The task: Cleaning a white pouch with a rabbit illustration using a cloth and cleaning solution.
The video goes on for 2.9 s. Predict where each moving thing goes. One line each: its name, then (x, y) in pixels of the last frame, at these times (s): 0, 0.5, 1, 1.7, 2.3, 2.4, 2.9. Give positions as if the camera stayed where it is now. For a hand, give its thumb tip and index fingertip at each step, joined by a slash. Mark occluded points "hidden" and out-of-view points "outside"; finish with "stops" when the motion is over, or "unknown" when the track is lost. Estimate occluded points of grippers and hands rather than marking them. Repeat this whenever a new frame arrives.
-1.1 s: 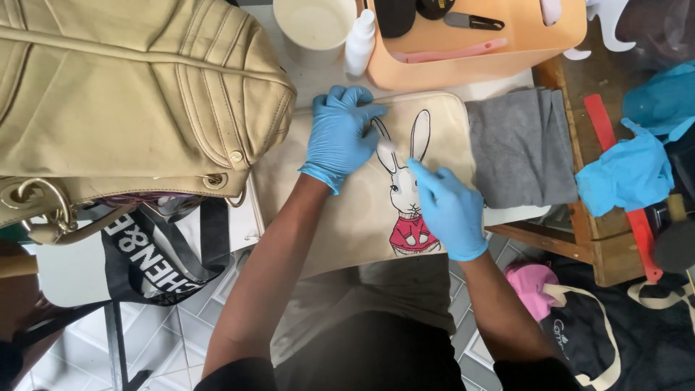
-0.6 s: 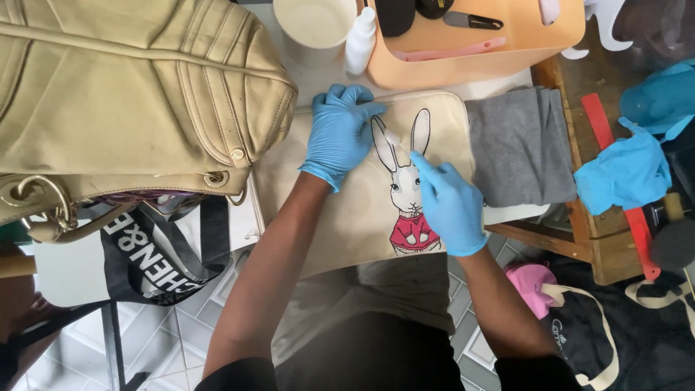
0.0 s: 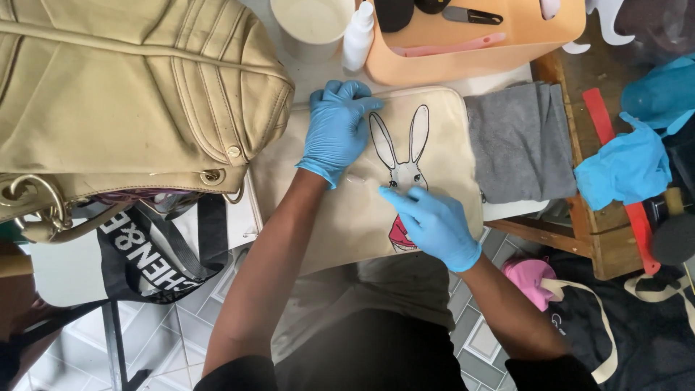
clear toothbrush: (375, 186) (389, 168) (386, 156) (380, 151) (450, 134) (455, 149) (453, 158)
gray cloth: (519, 142) (519, 142) (519, 142) (519, 142) (519, 142) (519, 142) (548, 123)
left hand: (358, 124)/(379, 110) (357, 125)/(379, 111) (354, 122)/(378, 110) (346, 111)/(363, 93) (352, 113)/(366, 94) stops
right hand: (409, 198)/(389, 184) (418, 181)/(400, 166) (414, 170)/(395, 151) (406, 168)/(386, 146) (459, 165)/(453, 140) (472, 166)/(473, 142) (557, 143)/(570, 109)

